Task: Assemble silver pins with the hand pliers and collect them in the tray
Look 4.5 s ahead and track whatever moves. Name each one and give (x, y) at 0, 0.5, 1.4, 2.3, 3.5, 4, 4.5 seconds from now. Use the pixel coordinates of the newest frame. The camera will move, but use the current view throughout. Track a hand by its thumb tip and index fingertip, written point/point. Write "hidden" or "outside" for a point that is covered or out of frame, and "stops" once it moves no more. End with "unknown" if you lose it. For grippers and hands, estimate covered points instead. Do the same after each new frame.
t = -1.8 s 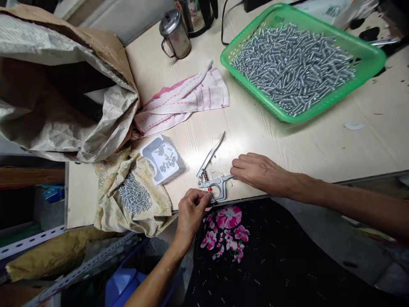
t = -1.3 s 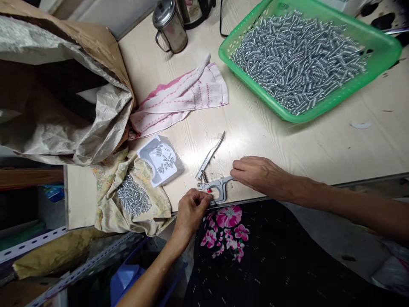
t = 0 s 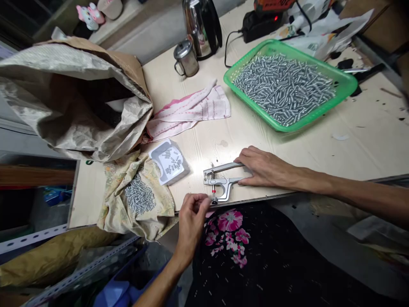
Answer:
silver hand pliers: (222, 180) (191, 163) (173, 150) (170, 157) (214, 181) stops
left hand: (210, 198)/(209, 199) (204, 180)/(177, 144) (176, 151)/(173, 141) (140, 171)/(144, 173) (202, 189)/(202, 193) (212, 188)/(211, 197) (212, 188)/(209, 200)
right hand: (237, 182)/(237, 167) (203, 162)/(198, 145) (179, 143)/(176, 138) (192, 153)/(203, 152) (232, 175)/(229, 178) (233, 174)/(232, 178) (233, 174)/(233, 179)

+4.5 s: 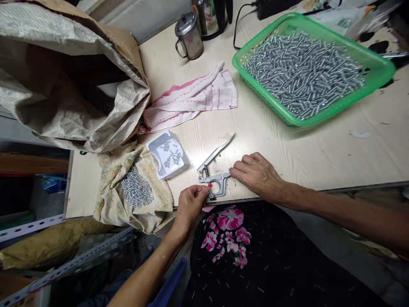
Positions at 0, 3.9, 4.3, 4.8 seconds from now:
left hand: (213, 186)/(210, 197) (199, 214)/(204, 214) (203, 194)/(206, 194) (208, 193)/(212, 195)

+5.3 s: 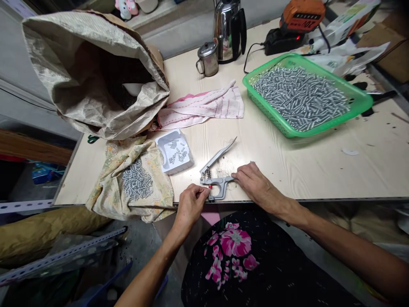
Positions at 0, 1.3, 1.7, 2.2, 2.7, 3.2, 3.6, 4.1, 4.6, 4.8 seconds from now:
silver hand pliers: (218, 180) (218, 179) (218, 180) (233, 171) (230, 174) (209, 154) (170, 146) (175, 146) (224, 163) (229, 175)
left hand: (208, 190)/(210, 194) (208, 190)/(208, 196) (208, 189)/(206, 197) (233, 181)/(232, 162) (233, 177)/(232, 177) (203, 170)/(206, 183) (185, 134)/(196, 142) (186, 138)/(192, 146) (149, 168)/(154, 170) (142, 157)/(147, 157)
right hand: (238, 180)/(234, 182) (237, 185)/(226, 153) (238, 181)/(235, 163) (241, 180)/(237, 166) (237, 174)/(240, 175) (234, 156)/(232, 146) (194, 146)/(198, 136) (194, 121)/(202, 126) (233, 139)/(236, 143) (241, 153)/(240, 155)

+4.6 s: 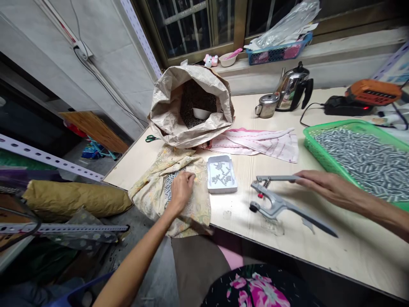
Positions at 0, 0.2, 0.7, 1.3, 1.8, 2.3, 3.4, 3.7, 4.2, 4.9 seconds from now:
silver hand pliers: (275, 200) (274, 215) (265, 222) (265, 216) (268, 218) (265, 217) (274, 214) (252, 185) (233, 162) (231, 158)
left hand: (196, 178)/(198, 181) (190, 166)/(192, 167) (191, 162)/(192, 162) (250, 216)/(244, 216) (254, 223)/(251, 225) (255, 224)/(246, 230) (258, 230)/(253, 233) (290, 207)/(273, 178) (263, 155)/(261, 154) (245, 156)/(250, 150)
right hand: (296, 181)/(292, 185) (297, 197)/(291, 199) (285, 199)/(279, 198) (284, 228)/(284, 232) (289, 223)/(285, 230) (278, 231)/(275, 206) (293, 226)/(295, 212) (273, 200)/(271, 177) (251, 176)/(255, 173) (259, 156)/(262, 159)

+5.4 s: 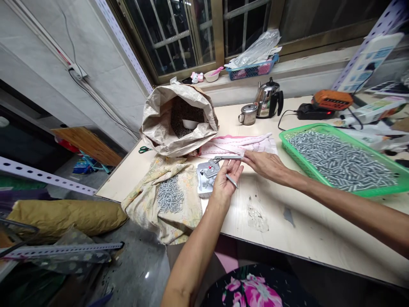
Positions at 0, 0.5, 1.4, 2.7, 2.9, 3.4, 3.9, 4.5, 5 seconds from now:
silver hand pliers: (216, 166) (217, 166) (255, 225) (250, 215) (250, 215) (249, 216) (249, 215) (256, 211) (264, 210)
left hand: (233, 168)/(229, 157) (236, 166)/(233, 158) (179, 173)/(181, 177) (240, 221)/(238, 225) (239, 221)/(238, 225) (238, 224)/(235, 231) (239, 223)/(235, 231) (258, 226)/(257, 204) (263, 220)/(262, 204)
right hand: (242, 158)/(246, 160) (247, 158)/(250, 161) (272, 196)/(276, 201) (269, 219)/(267, 220) (269, 218)/(269, 222) (262, 226)/(259, 207) (262, 226)/(255, 192) (261, 220)/(260, 203) (271, 219)/(269, 205)

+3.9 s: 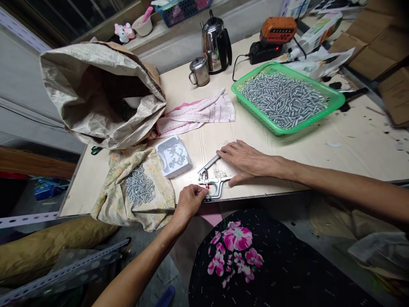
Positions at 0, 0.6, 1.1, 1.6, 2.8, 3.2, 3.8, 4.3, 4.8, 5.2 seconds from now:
silver hand pliers: (215, 180) (219, 174) (228, 170) (226, 172) (178, 147) (175, 150) (171, 147) (181, 152) (226, 180) (223, 179)
left hand: (208, 190)/(206, 198) (223, 186)/(218, 167) (227, 179)/(225, 166) (227, 175)/(225, 174) (190, 147)/(196, 149) (189, 153)/(193, 154) (185, 149)/(189, 153) (200, 166)/(207, 173) (140, 166)/(145, 167) (140, 164)/(146, 167)
right hand: (227, 184)/(217, 157) (226, 180)/(223, 165) (234, 176)/(230, 165) (231, 170)/(237, 173) (201, 130)/(202, 129) (199, 130)/(204, 133) (197, 129)/(204, 130) (206, 135)/(213, 138) (237, 156)/(239, 158) (234, 159)/(234, 159)

